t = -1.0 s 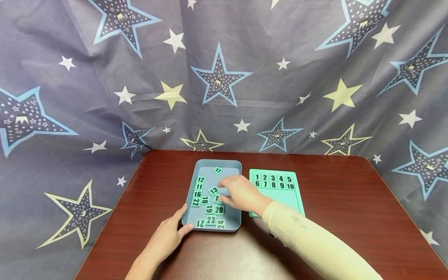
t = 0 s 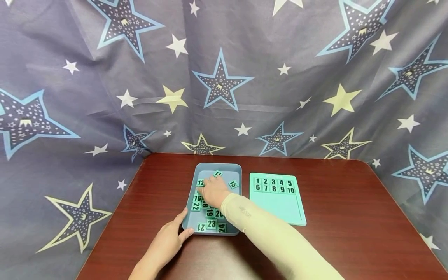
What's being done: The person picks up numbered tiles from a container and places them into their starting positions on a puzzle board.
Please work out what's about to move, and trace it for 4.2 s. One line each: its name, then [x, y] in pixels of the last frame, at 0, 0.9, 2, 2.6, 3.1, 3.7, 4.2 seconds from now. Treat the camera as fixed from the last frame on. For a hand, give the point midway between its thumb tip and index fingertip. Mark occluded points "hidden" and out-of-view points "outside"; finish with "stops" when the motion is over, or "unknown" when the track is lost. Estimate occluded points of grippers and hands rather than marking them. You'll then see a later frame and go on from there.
green number 11 tile: [199, 191] [210, 189] [259, 197] stops
right hand: [196, 191] [204, 190] [255, 196] [254, 194] [252, 188] [216, 173] [206, 173]

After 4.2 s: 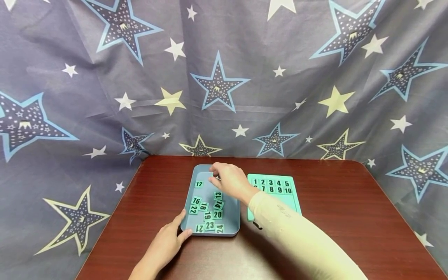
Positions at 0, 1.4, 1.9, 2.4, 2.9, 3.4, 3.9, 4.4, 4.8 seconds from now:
green number 12 tile: [199, 184] [199, 184] [199, 184] [197, 186] [198, 188] [197, 185] [225, 179] [273, 194] [269, 197]
right hand: [204, 174] [197, 179] [195, 186] [193, 187] [196, 185] [192, 183] [220, 178] [265, 191] [263, 194]

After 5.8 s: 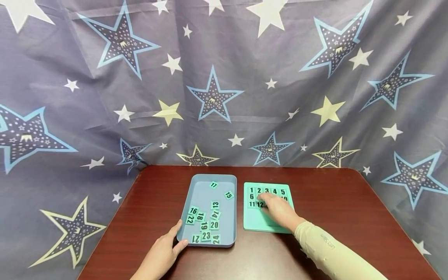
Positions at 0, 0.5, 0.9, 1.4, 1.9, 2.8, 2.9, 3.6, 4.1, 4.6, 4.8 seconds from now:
green number 13 tile: [215, 205] [215, 205] [215, 205] [215, 205] [214, 205] [213, 205] [214, 206] [216, 204] [223, 198] [270, 197] [271, 204]
right hand: [254, 203] [252, 193] [231, 186] [208, 196] [199, 207] [208, 202] [209, 203] [210, 203] [218, 197] [264, 196] [266, 202]

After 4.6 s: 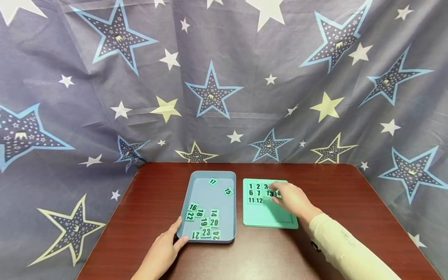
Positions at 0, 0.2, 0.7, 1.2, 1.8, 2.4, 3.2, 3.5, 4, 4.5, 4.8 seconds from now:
right hand: [263, 193] [265, 198] [262, 200] [262, 200] [262, 200] [257, 193] [218, 197] [211, 206] [206, 210] stops

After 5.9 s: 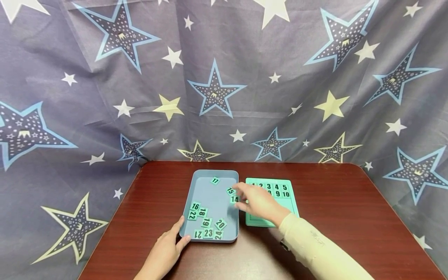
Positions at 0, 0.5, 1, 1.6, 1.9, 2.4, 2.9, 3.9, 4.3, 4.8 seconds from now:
green number 14 tile: [234, 199] [278, 196] [283, 203] [280, 202] stops
right hand: [228, 196] [270, 193] [275, 199] [273, 199] [272, 198] [271, 199] [270, 199] [226, 213] [220, 209] [216, 206]

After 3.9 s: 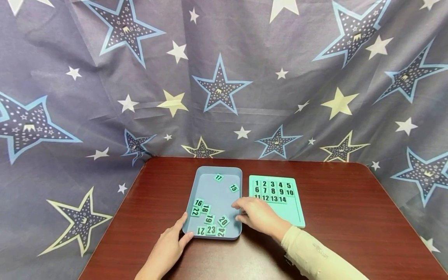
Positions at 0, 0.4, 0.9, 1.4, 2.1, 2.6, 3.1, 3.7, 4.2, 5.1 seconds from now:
green number 15 tile: [234, 187] [234, 187] [234, 187] [230, 192] [224, 197] [230, 195] [292, 192] [299, 199] [293, 199] [291, 200]
right hand: [229, 210] [223, 207] [219, 204] [227, 188] [217, 194] [225, 188] [286, 186] [293, 193] [286, 195] [285, 195]

